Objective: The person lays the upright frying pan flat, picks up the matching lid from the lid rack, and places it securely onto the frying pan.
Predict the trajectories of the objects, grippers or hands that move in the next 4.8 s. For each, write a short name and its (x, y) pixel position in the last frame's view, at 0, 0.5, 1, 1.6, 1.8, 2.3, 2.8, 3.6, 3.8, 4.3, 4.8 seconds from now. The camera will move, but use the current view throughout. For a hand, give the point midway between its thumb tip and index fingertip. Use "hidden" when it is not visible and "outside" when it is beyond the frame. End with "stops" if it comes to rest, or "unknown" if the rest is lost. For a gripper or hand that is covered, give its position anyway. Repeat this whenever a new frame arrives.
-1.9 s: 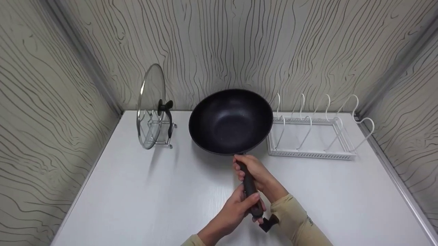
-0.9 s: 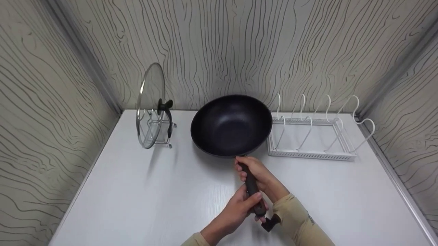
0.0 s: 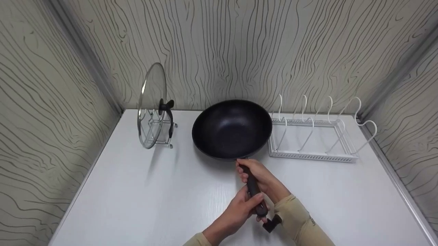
left hand: (268, 197) (268, 197) (269, 198) (269, 200) (267, 201) (254, 202) (236, 187) (216, 154) (209, 146) (193, 128) (186, 121)
right hand: (242, 168) (242, 168) (243, 169) (244, 171) (244, 171) (246, 173) stops

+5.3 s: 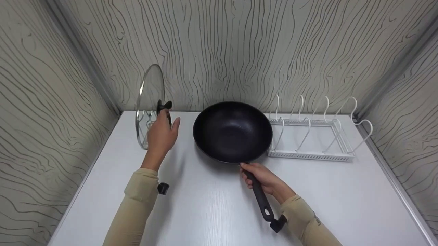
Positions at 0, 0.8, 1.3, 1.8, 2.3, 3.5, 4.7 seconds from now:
right hand: (245, 174) (246, 177) (250, 177) (255, 177) (259, 175) (263, 178) (263, 178)

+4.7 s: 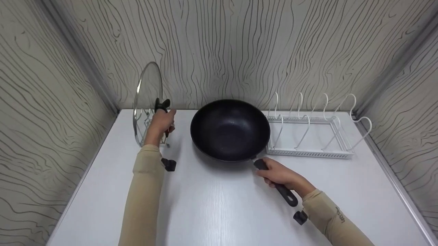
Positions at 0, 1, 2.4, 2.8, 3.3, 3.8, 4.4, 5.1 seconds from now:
glass lid with black handle: (149, 105) (149, 105) (149, 102) (147, 100) (145, 99) (143, 98) (141, 96) (139, 94)
left hand: (179, 119) (172, 119) (171, 118) (170, 117) (168, 116) (168, 115) (166, 113) (164, 111)

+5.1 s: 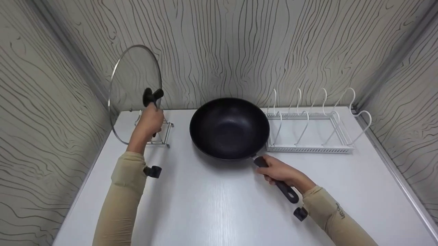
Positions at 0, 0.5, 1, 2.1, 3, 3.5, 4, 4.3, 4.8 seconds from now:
glass lid with black handle: (137, 95) (137, 94) (138, 93) (141, 93) (144, 93) (150, 95) (156, 97) (157, 98) (162, 99)
left hand: (162, 112) (164, 113) (165, 111) (167, 111) (169, 113) (172, 116) (176, 119) (178, 119) (182, 121)

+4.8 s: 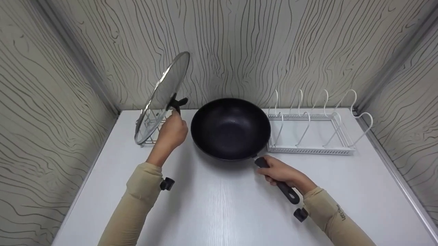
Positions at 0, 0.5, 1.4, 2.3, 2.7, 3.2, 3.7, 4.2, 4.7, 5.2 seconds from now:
left hand: (183, 121) (185, 123) (191, 124) (196, 127) (197, 128) (197, 126) (197, 124) (196, 120) stops

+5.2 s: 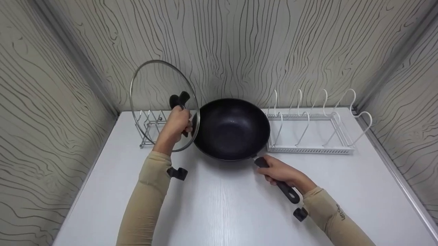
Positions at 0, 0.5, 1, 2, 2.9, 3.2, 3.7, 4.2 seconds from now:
glass lid with black handle: (166, 106) (169, 107) (172, 109) (173, 110) (179, 112) (182, 113) (183, 114) (186, 114)
left hand: (194, 118) (196, 118) (198, 118) (198, 117) (203, 119) (205, 121) (207, 121) (210, 122)

